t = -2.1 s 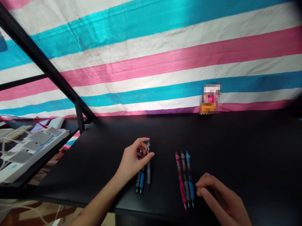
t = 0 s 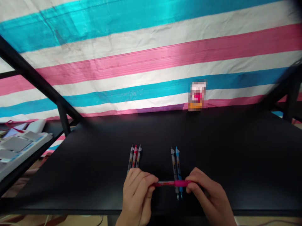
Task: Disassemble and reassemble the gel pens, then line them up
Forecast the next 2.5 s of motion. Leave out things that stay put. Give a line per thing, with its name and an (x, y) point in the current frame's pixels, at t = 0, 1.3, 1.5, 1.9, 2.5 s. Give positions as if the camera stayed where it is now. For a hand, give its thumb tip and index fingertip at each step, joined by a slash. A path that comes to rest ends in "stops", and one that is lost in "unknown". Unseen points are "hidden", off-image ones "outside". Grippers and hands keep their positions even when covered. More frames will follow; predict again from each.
left hand: (148, 183)/(158, 184) (144, 180)/(146, 185) stops
right hand: (187, 182)/(185, 192) (201, 177)/(196, 192) (196, 178)/(193, 185) (196, 175)/(193, 185) (195, 174)/(193, 183)

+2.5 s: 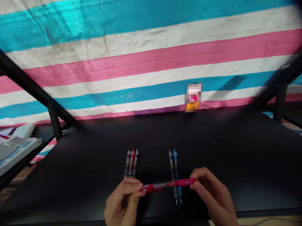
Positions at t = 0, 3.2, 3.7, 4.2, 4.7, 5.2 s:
pink gel pen: (169, 185) (167, 185) (165, 187) (168, 183) (154, 168) (141, 164)
right hand: (194, 177)/(192, 186) (193, 183)/(185, 189) (190, 182)/(193, 200) (193, 181)/(197, 204) (189, 183)/(186, 197) (189, 181)/(188, 197)

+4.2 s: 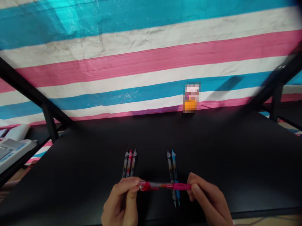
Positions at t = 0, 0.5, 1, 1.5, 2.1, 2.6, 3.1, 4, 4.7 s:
pink gel pen: (166, 186) (153, 171) (138, 167) (136, 171) (137, 172) (136, 170) (136, 172) (137, 177) (139, 170)
left hand: (134, 182)/(138, 186) (141, 163)/(126, 149) (140, 148)/(135, 137) (143, 153)/(138, 141) (145, 156)/(140, 146) (144, 155)/(139, 143) (145, 155)/(140, 144) (139, 159)/(143, 147) (173, 187)/(176, 186)
right hand: (192, 183)/(195, 207) (187, 185)/(185, 199) (188, 183)/(186, 199) (188, 183)/(187, 200) (187, 184)/(188, 201) (188, 184)/(189, 201) (188, 184)/(189, 201) (188, 184)/(187, 200) (195, 182)/(193, 198)

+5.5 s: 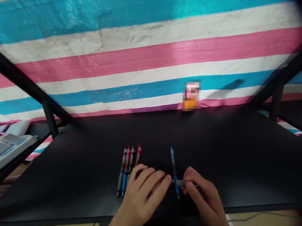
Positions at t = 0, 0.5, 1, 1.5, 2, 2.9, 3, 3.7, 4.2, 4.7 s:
gray gel pen: (170, 181) (163, 182) (170, 178) (165, 181) (165, 182) (166, 183) (166, 181) (165, 177) (165, 178) (164, 180)
left hand: (157, 185)/(170, 179) (148, 182)/(160, 179) (148, 184)/(155, 179) (140, 183)/(142, 182) (142, 183)/(141, 185) (139, 183)/(139, 186) (139, 181)/(138, 186) (125, 182)/(125, 183) (126, 182)/(127, 185) (136, 182)/(137, 184)
right hand: (185, 180)/(186, 195) (181, 181)/(181, 197) (192, 173)/(189, 190) (184, 180)/(181, 180) (189, 176)/(186, 190) (187, 177)/(186, 188) (187, 177)/(184, 185) (206, 179)/(205, 177) (204, 179)/(204, 177) (187, 181)/(184, 181)

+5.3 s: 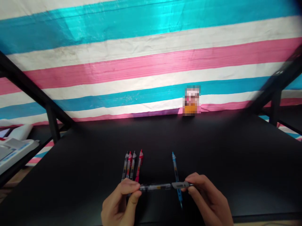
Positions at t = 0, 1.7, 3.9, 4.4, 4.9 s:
gray gel pen: (166, 186) (167, 183) (140, 174) (140, 180) (141, 176)

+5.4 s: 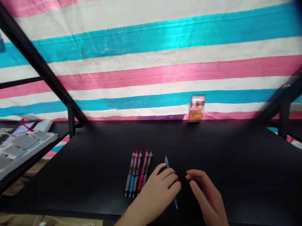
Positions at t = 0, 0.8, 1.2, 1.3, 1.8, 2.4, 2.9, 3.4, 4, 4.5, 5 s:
blue gel pen: (171, 181) (165, 189) (164, 190) (167, 186) (167, 184) (175, 186) (169, 183) (170, 182) (170, 184) (171, 184) (177, 182)
left hand: (178, 185)/(180, 186) (159, 180)/(175, 176) (156, 178)/(164, 180) (158, 176)/(165, 180) (150, 182)/(161, 178) (148, 183)/(156, 182) (147, 181)/(151, 179) (145, 183)/(149, 181) (147, 182)/(149, 180) (147, 185)/(149, 181) (140, 181)/(144, 178)
right hand: (193, 180)/(188, 176) (192, 180)/(186, 180) (198, 179)/(193, 184) (198, 179)/(192, 182) (188, 184)/(190, 201) (197, 178)/(202, 205) (186, 184)/(181, 182) (191, 184)/(187, 187) (192, 182)/(191, 197) (190, 182)/(191, 192) (206, 185)/(205, 184)

